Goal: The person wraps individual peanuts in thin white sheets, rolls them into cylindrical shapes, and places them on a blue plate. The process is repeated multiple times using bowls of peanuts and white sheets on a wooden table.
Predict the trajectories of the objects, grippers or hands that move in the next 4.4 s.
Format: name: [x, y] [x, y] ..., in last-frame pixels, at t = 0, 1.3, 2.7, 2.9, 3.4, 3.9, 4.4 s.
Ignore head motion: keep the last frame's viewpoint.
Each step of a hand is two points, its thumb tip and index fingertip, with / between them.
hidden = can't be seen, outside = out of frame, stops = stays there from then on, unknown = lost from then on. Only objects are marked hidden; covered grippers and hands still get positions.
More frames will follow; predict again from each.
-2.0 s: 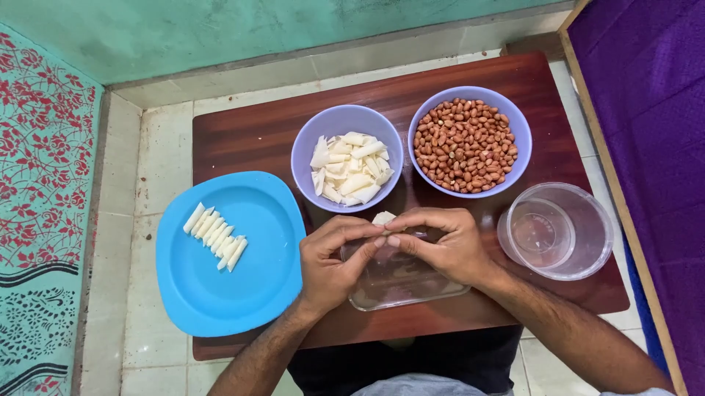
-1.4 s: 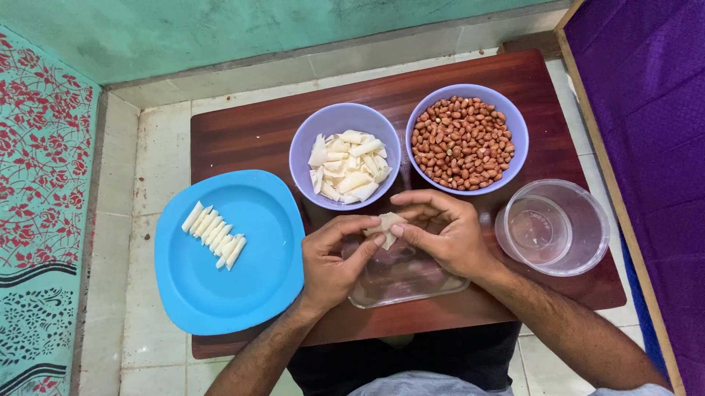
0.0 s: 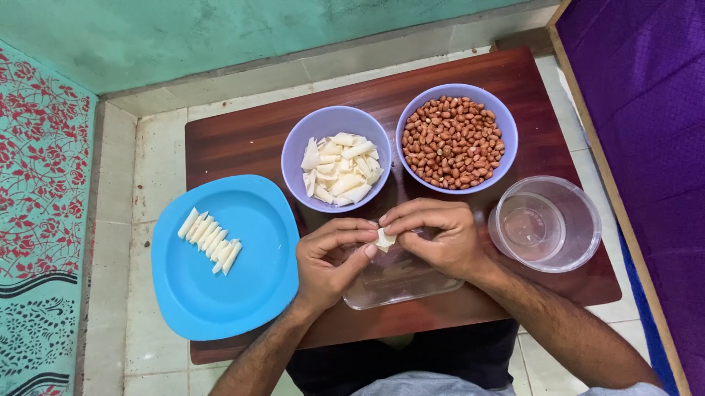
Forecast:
left hand: [377, 247]/[375, 234] [382, 244]/[379, 229] [374, 231]/[362, 207] [372, 231]/[362, 206] [374, 235]/[366, 217] [377, 236]/[365, 214] [382, 235]/[368, 217]
right hand: [391, 232]/[386, 234] [394, 213]/[385, 205] [387, 226]/[374, 202] [385, 228]/[374, 202] [388, 222]/[376, 201] [384, 232]/[370, 206] [384, 229]/[374, 207]

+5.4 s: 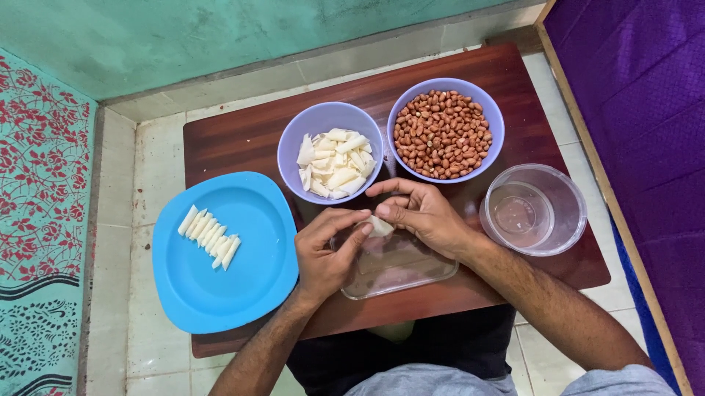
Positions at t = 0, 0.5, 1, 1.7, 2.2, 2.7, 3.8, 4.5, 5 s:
thin white sheet: [379, 227] [364, 219] [370, 216] [360, 213] [360, 216] [360, 217] [354, 208] [359, 218] [360, 219]
left hand: [372, 224]/[370, 211] [364, 220]/[358, 206] [363, 222]/[357, 211] [362, 217]/[356, 208] [361, 220]/[357, 214] [363, 222]/[357, 215] [355, 222]/[343, 194] [361, 225]/[360, 211] [361, 223]/[356, 207]
right hand: [379, 210]/[370, 192] [371, 217]/[364, 208] [367, 221]/[363, 208] [366, 217]/[362, 207] [366, 216]/[362, 211] [366, 217]/[363, 212] [377, 211]/[382, 190] [369, 219]/[365, 209] [366, 218]/[361, 209]

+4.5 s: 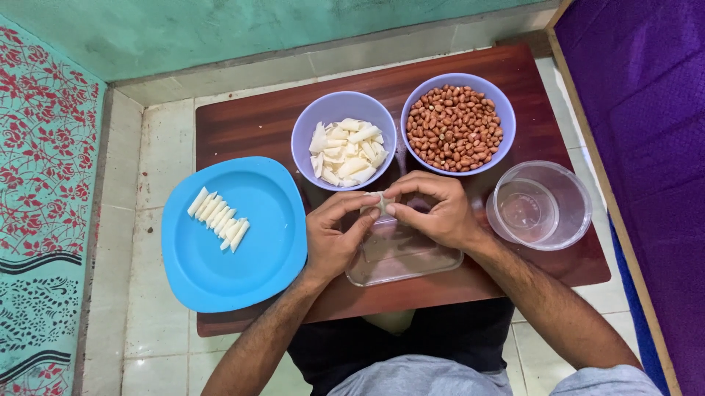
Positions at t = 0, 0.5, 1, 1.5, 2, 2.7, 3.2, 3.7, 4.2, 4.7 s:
thin white sheet: [377, 205] [379, 205] [380, 204] [377, 205] [383, 208] [391, 219] [390, 220] [391, 223] [395, 217] [392, 214]
left hand: [379, 211]/[379, 197] [379, 209]/[375, 193] [381, 208]/[376, 195] [381, 210]/[378, 195] [383, 210]/[382, 200] [383, 209]/[379, 191] [383, 208]/[383, 199] [383, 208]/[383, 206] [388, 206]/[382, 217] [383, 207]/[377, 210]

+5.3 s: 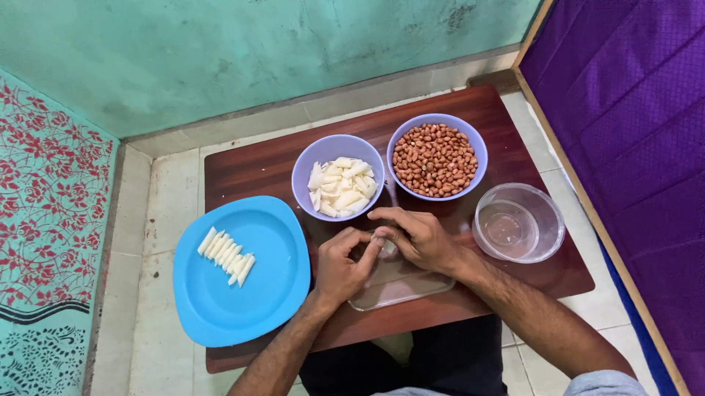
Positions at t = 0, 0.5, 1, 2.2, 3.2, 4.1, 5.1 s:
thin white sheet: [387, 247] [393, 255] [394, 261] [396, 257] stops
left hand: [382, 238]/[378, 244] [387, 249]/[374, 260] [388, 256]/[381, 256] [395, 268]/[386, 254] [401, 244]/[393, 239] [411, 170]/[411, 161] [415, 182]/[416, 166]
right hand: [378, 230]/[369, 215] [379, 238]/[374, 224] [386, 245]/[384, 227] [445, 187]/[442, 180] [434, 185]/[439, 180] [440, 187]/[436, 169] [448, 160]/[443, 162]

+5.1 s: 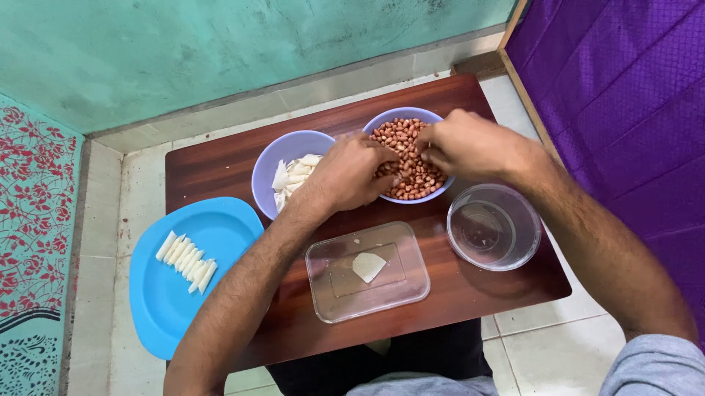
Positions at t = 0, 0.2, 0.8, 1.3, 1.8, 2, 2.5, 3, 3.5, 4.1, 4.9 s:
left hand: [394, 182]/[395, 164] [390, 182]/[395, 163] [386, 184]/[382, 172] [397, 174]/[400, 155] [375, 197]/[377, 189] [376, 244]/[373, 242] [368, 268]/[367, 253] [369, 270]/[365, 256] [368, 271]/[359, 266] [369, 272]/[364, 270] [368, 272]/[363, 272]
right hand: [428, 158]/[423, 160] [411, 162]/[400, 167] [416, 135]/[415, 138] [419, 170]/[407, 161] [421, 152]/[418, 147] [417, 158]/[411, 149] [375, 264]/[384, 262] [377, 268]/[373, 267] [377, 267]/[373, 265] [379, 270]/[376, 267] [379, 273]/[376, 271]

